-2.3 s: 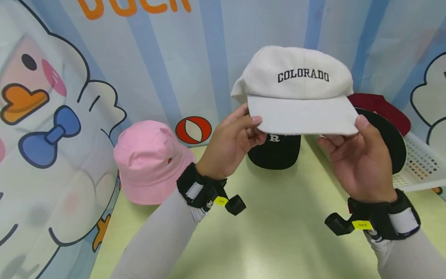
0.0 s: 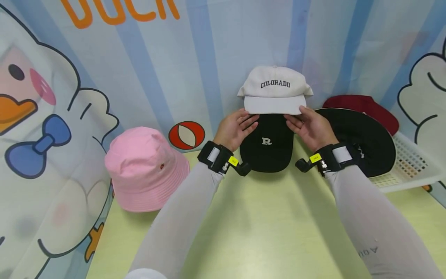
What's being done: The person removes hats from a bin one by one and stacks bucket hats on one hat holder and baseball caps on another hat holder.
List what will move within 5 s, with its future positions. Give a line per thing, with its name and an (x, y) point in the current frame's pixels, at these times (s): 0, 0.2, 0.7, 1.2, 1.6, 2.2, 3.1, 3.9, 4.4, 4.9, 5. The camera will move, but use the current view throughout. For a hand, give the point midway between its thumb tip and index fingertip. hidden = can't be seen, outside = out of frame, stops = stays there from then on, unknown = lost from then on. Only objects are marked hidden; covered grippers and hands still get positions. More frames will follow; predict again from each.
white Colorado baseball cap: (275, 89) (274, 92) (272, 96) (271, 108) (271, 115) (270, 124) (269, 129) stops
left hand: (244, 112) (248, 113) (247, 117) (247, 131) (247, 139) (251, 150) (253, 159) (255, 160) (254, 161) (247, 158) (242, 158)
right hand: (291, 108) (290, 111) (288, 119) (286, 132) (284, 141) (283, 149) (280, 155) (280, 157) (279, 157) (283, 157) (284, 156)

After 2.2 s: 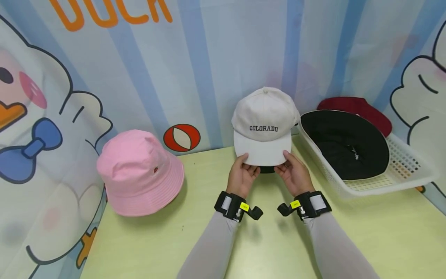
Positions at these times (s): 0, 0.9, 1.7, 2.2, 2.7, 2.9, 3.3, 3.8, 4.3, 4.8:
left hand: (246, 152) (249, 161) (250, 163) (250, 163) (242, 161) (238, 160) (228, 158) (231, 152) (236, 152) (240, 153)
right hand: (278, 151) (276, 157) (275, 159) (274, 159) (279, 158) (279, 158) (288, 159) (289, 151) (306, 126) (307, 123)

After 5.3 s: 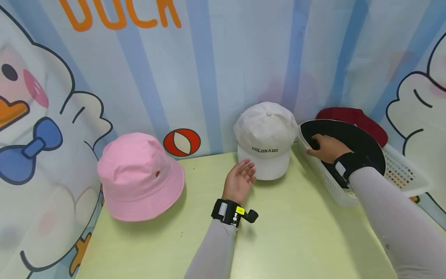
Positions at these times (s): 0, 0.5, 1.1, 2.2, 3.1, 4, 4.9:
cream bucket hat with black lining: (345, 150) (346, 149) (345, 150) (333, 145) (341, 140) (342, 129) (322, 139)
left hand: (244, 159) (245, 159) (245, 160) (245, 163) (241, 163) (244, 168) (245, 170)
right hand: (302, 144) (301, 149) (303, 153) (319, 129) (343, 112) (355, 104) (340, 120)

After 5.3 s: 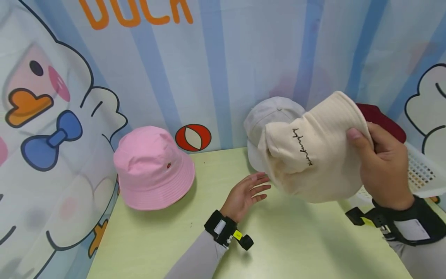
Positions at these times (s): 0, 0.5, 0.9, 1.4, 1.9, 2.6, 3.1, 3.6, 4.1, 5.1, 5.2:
cream bucket hat with black lining: (314, 150) (294, 165) (280, 176) (269, 175) (270, 169) (261, 163) (253, 160) (244, 158) (243, 156) (233, 162) (231, 162)
left hand: (257, 173) (256, 179) (247, 180) (234, 175) (225, 164) (211, 154) (200, 148) (190, 144) (184, 146) (175, 148) (173, 149)
right hand: (338, 131) (317, 143) (304, 147) (294, 142) (295, 139) (293, 140) (288, 146) (282, 151) (286, 151) (276, 155) (274, 156)

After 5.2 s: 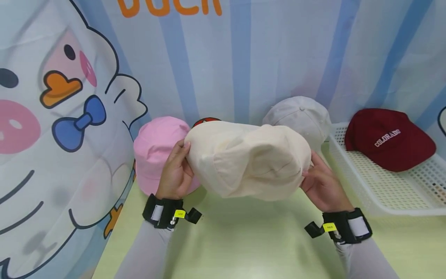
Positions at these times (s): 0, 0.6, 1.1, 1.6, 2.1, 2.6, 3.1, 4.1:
cream bucket hat with black lining: (249, 160) (233, 156) (212, 150) (192, 141) (173, 125) (165, 123) (162, 133) (168, 147)
left hand: (192, 141) (179, 138) (162, 132) (144, 125) (129, 120) (123, 125) (122, 137) (137, 155)
right hand: (293, 156) (279, 157) (261, 148) (240, 141) (227, 126) (220, 120) (211, 128) (205, 149)

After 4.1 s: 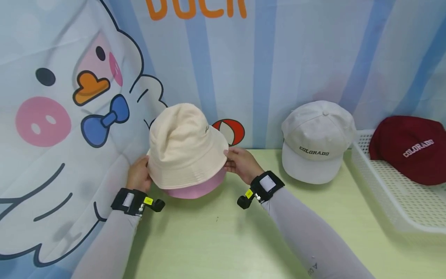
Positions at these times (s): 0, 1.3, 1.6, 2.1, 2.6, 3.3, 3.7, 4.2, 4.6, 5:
cream bucket hat with black lining: (186, 146) (189, 156) stops
left hand: (156, 153) (162, 158) (164, 159) (164, 158) (161, 163) (168, 178) (169, 185) (178, 194) (191, 197) (208, 199)
right hand: (222, 150) (221, 161) (221, 162) (221, 162) (227, 165) (235, 173) (235, 176) (236, 180) (237, 181) (239, 184)

